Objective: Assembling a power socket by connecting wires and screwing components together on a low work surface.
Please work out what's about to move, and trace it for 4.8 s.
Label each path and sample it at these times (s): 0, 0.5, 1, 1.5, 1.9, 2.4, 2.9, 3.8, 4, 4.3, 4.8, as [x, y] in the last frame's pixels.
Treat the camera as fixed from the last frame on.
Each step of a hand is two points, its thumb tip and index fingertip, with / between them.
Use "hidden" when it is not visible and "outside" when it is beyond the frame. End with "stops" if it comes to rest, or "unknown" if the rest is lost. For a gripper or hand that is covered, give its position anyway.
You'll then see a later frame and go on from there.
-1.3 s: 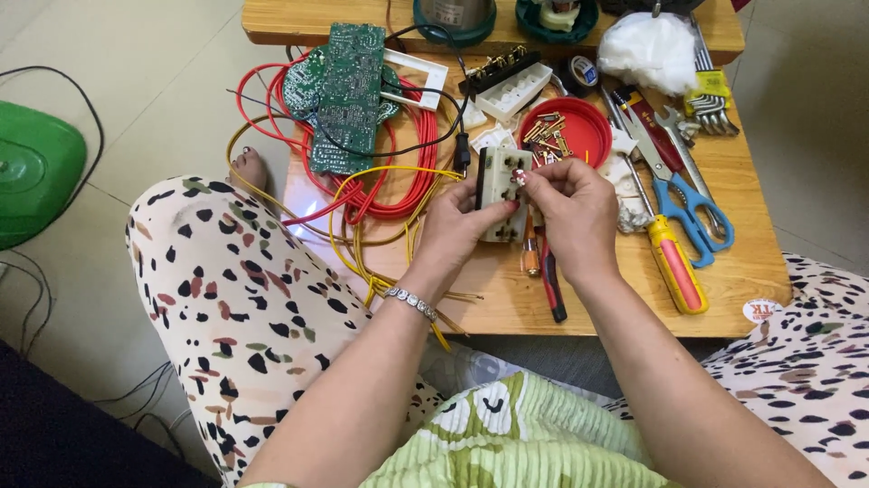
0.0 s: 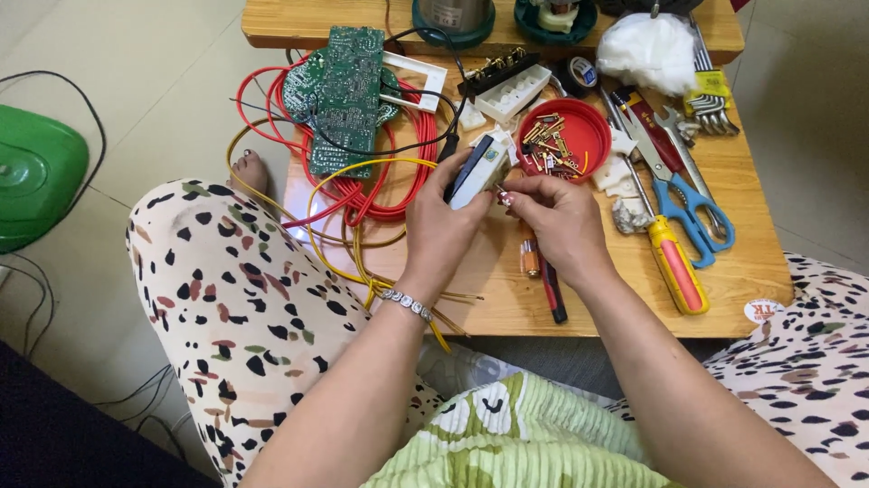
small orange tester screwdriver: [530, 249] [530, 249] [530, 249] [523, 225] [523, 221] [527, 211] [557, 198] [555, 217] stops
red and black pliers: [551, 278] [551, 278] [551, 278] [551, 278] [553, 269] [603, 261] [645, 255] [615, 240] stops
left hand: [492, 195]/[472, 149] [495, 203]/[480, 151] [484, 180]/[457, 136] [485, 184]/[460, 136] [487, 186]/[461, 142] [486, 188]/[464, 145] [486, 186]/[465, 142] [491, 198]/[475, 152] stops
right hand: [504, 201]/[505, 187] [507, 210]/[509, 193] [519, 221]/[546, 211] [508, 233]/[535, 223] [519, 221]/[536, 214] [524, 226]/[536, 202] [542, 202]/[544, 182] [513, 194]/[510, 196] [513, 193]/[508, 199] [514, 184]/[501, 203] [502, 195]/[502, 197]

